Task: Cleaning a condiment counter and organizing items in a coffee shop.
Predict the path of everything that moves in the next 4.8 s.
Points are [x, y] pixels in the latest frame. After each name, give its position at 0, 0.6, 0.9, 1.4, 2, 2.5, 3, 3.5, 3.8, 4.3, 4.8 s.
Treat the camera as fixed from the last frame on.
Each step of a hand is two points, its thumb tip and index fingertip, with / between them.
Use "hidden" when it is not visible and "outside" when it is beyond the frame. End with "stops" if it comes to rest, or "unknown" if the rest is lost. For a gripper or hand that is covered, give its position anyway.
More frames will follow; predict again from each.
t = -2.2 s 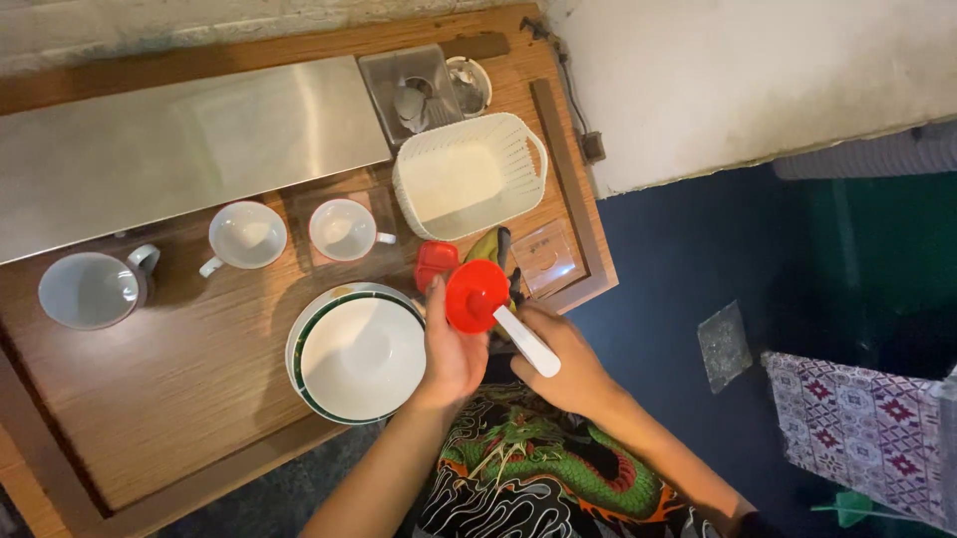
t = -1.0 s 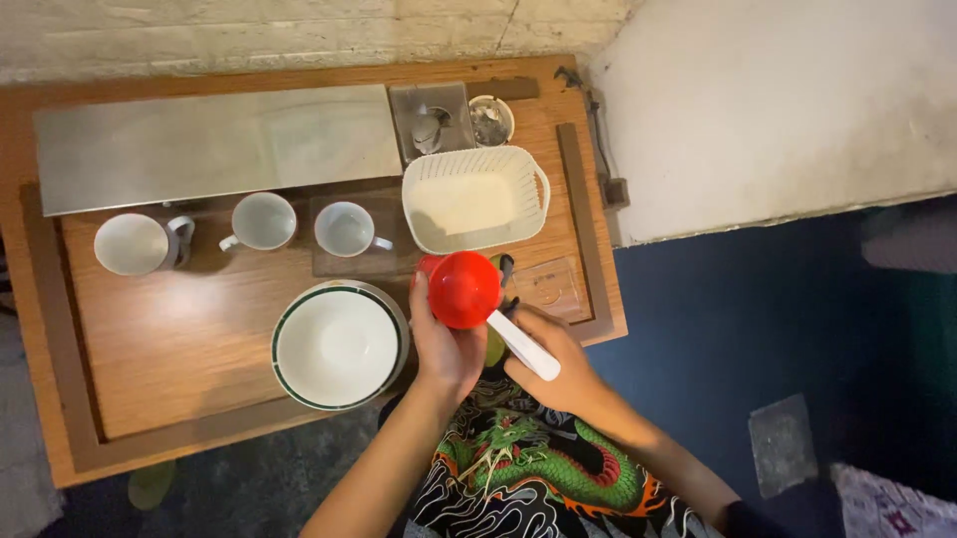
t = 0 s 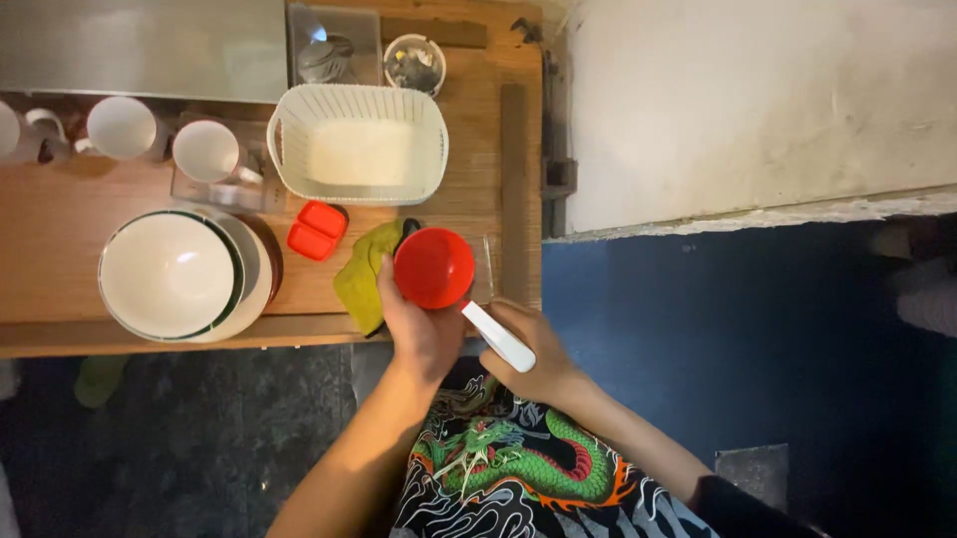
small round red bowl: [434, 267] [408, 269] [371, 264] [221, 273] [85, 290] [60, 286] [91, 272] [195, 290] [147, 364] [215, 456] [136, 417]
red spray bottle with white head: [499, 338] [462, 323] [410, 312] [433, 190] [449, 159] [444, 139] stops
yellow-green cloth with dark edge: [366, 278] [366, 278] [366, 278] [366, 278] [366, 278] [338, 275] [337, 282] [188, 323] [196, 436] [241, 472] [129, 508]
left hand: [383, 261]/[429, 238] [358, 262]/[403, 233] [315, 253]/[367, 228] [161, 263]/[209, 237] [110, 298]/[59, 268] outside/[70, 247] [44, 233]/[112, 235] [170, 252]/[198, 241] [162, 402]/[129, 338] [238, 400]/[258, 405] [149, 436]/[159, 382]
right hand: [489, 352]/[477, 323] [457, 338]/[444, 302] [417, 332]/[409, 307] [456, 159]/[484, 139] [465, 144]/[517, 131] [349, 293]/[369, 251] [361, 278]/[375, 254] [192, 347]/[193, 296] [214, 425]/[221, 353] [238, 504]/[220, 470] [118, 506]/[137, 481]

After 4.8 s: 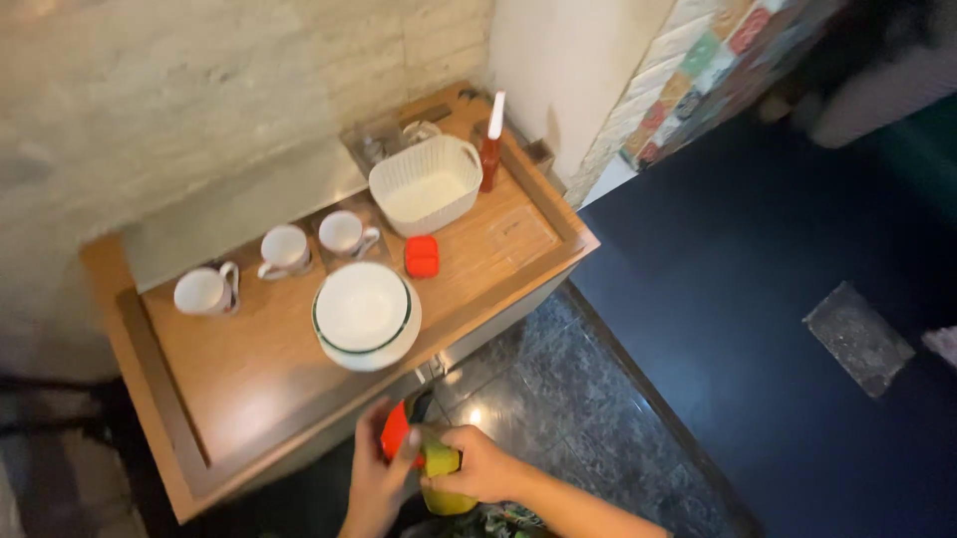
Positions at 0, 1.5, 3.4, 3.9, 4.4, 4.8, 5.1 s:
small round red bowl: [396, 432] [408, 360] hidden hidden [431, 496] [354, 458] [315, 480]
yellow-green cloth with dark edge: [440, 472] [412, 382] hidden [486, 454] [479, 495] [361, 444] [388, 457]
left hand: [415, 434]/[394, 405] [402, 377]/[422, 335] unknown
right hand: [429, 484]/[429, 465] [405, 396]/[408, 374] [452, 394]/[432, 389] [482, 460]/[451, 452] [498, 497]/[468, 515] [408, 452]/[362, 475] [381, 436]/[327, 455]

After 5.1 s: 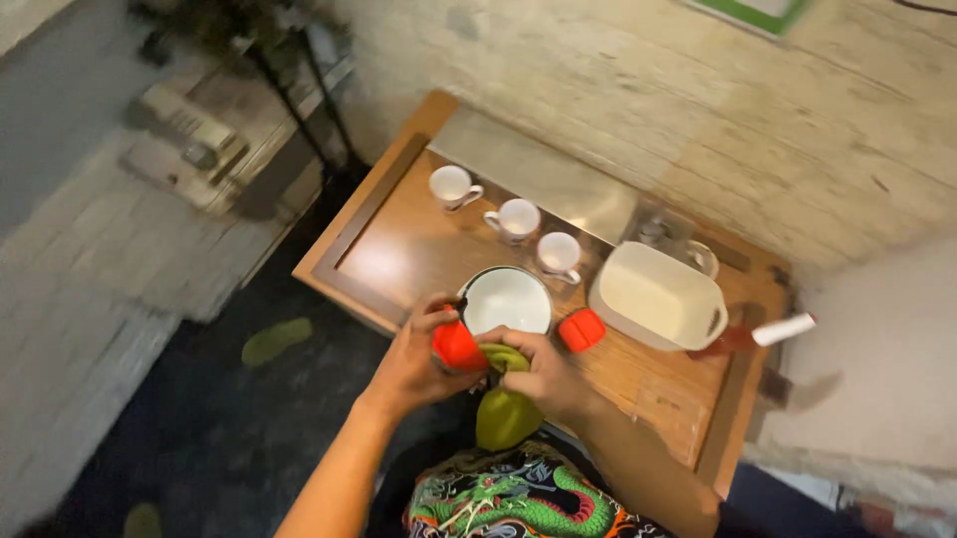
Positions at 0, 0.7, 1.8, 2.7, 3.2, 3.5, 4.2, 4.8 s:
small round red bowl: [456, 344] [335, 289] [200, 226] [279, 200] [582, 366] [623, 398] [568, 418] [564, 410]
yellow-green cloth with dark edge: [505, 400] [350, 275] [245, 258] [296, 295] [541, 439] [685, 456] [639, 436] [639, 436]
red two-compartment sauce dish: [580, 329] [580, 329] [580, 329] [580, 329] [580, 329] [580, 329] [581, 368] [594, 380]
left hand: [479, 375]/[450, 309] [300, 284]/[346, 280] [141, 216]/[205, 198] [267, 207]/[274, 181] [575, 415]/[592, 345] [644, 432]/[638, 370] [577, 440]/[582, 392] [580, 440]/[581, 402]
right hand: [504, 380]/[472, 342] [340, 286]/[333, 243] [271, 285]/[243, 268] [327, 238]/[317, 230] [618, 418]/[590, 388] [744, 479]/[723, 444] [578, 377]/[589, 382] [604, 390]/[600, 398]

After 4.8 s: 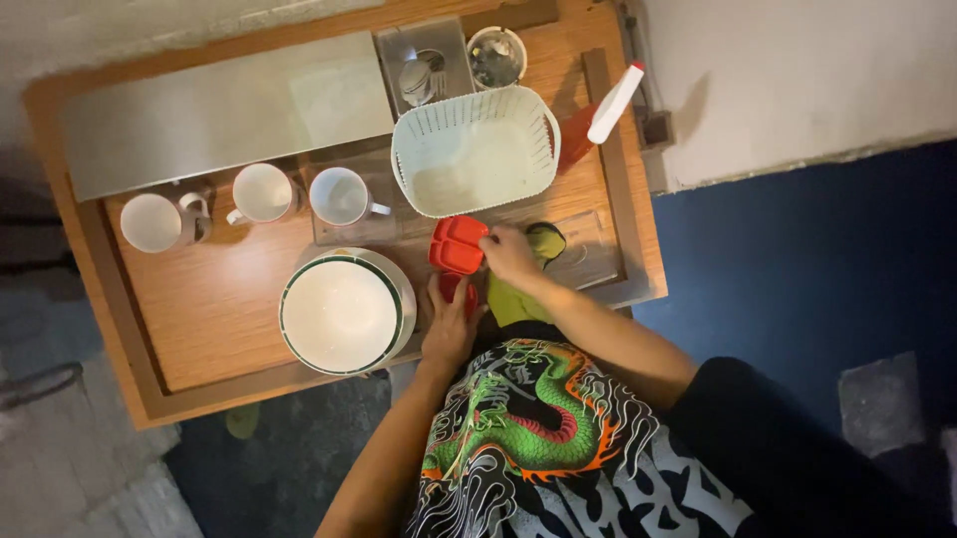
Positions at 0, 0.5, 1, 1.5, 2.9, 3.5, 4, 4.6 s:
small round red bowl: [458, 293] [424, 289] stops
red spray bottle with white head: [589, 124] [589, 124] [589, 124] [577, 126] [226, 414] [608, 258] [624, 140] [533, 38]
red two-compartment sauce dish: [462, 242] [492, 260] [463, 289] [442, 306] [67, 504] [339, 396] [310, 403] [266, 362]
left hand: [486, 308]/[465, 275] [476, 299]/[472, 251] [441, 266]/[479, 262] [410, 289]/[444, 271] [49, 509]/[70, 460] [339, 387]/[348, 368] [299, 390]/[301, 378] [246, 362]/[233, 352]
right hand: [481, 237]/[485, 243] [507, 260]/[505, 269] [494, 269]/[500, 276] [562, 116]/[636, 85] [181, 390]/[199, 364] [621, 240]/[680, 200] [629, 109]/[707, 89] [555, 240]/[592, 219]

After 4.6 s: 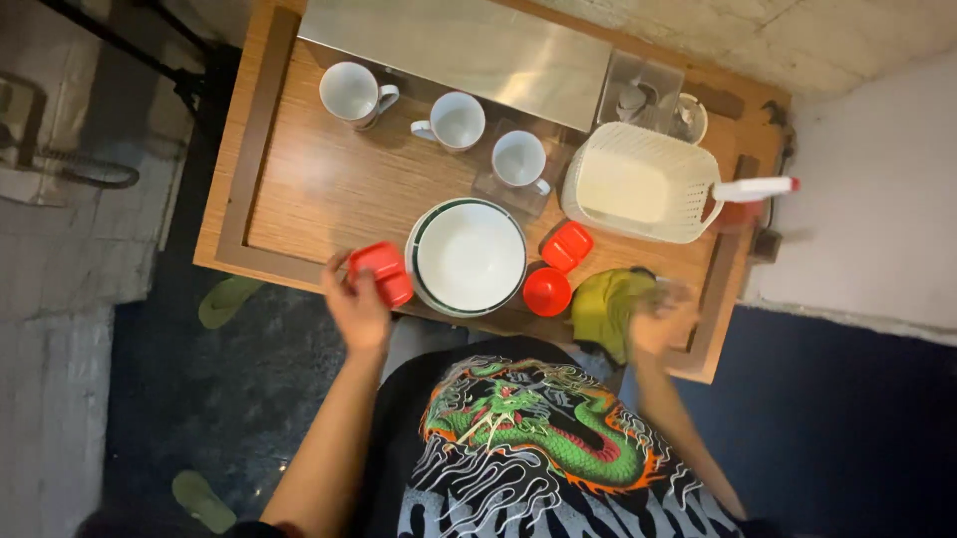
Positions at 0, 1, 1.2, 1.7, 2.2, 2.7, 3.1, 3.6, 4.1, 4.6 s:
yellow-green cloth with dark edge: [610, 309] [676, 271] [632, 226] [336, 231] [290, 214] [327, 224] [331, 143] [336, 218] [337, 236] [311, 227]
red two-compartment sauce dish: [381, 275] [480, 253] [479, 251] [467, 239] stops
left hand: [367, 267]/[357, 253] [467, 250]/[466, 232] [470, 251]/[465, 235] [311, 272]/[309, 259] [265, 233]/[264, 209] [330, 266]/[328, 222] [329, 190]/[330, 140] [332, 264]/[338, 218] [328, 284]/[341, 237] [276, 246]/[278, 213]
right hand: [647, 288]/[688, 286] [691, 279]/[703, 247] [647, 240]/[668, 182] [340, 259]/[347, 210] [323, 240]/[304, 209] [335, 246]/[353, 210] [331, 179]/[356, 142] [328, 244]/[356, 212] [325, 261]/[359, 249] [337, 254]/[360, 221]

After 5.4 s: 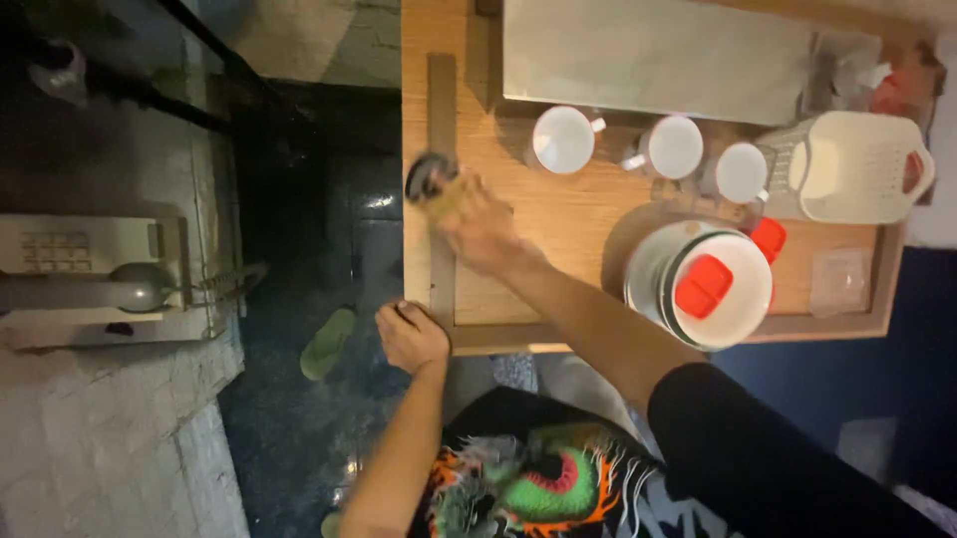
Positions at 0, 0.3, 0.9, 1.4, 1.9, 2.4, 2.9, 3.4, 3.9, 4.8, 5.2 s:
yellow-green cloth with dark edge: [440, 188] [441, 149] [461, 172] [560, 249] [517, 243] [509, 271] [575, 319] [596, 331] [570, 323] [626, 371] [637, 370]
left hand: [403, 301]/[401, 300] [404, 297]/[401, 298] [409, 298]/[407, 301] [412, 297]/[408, 300] [434, 294]/[390, 286] [433, 292]/[391, 287] [430, 297]/[388, 294] [439, 301]/[398, 299] [440, 307]/[398, 304] [435, 299]/[394, 299] [434, 298]/[393, 296]
right hand: [445, 232]/[421, 205] [445, 186]/[437, 173] [463, 225]/[454, 191] [549, 295]/[542, 271] [534, 290]/[537, 275] [499, 324]/[500, 303] [542, 351]/[554, 333] [577, 355]/[583, 347] [560, 359]/[562, 343] [611, 371]/[636, 363] [618, 364]/[651, 348]

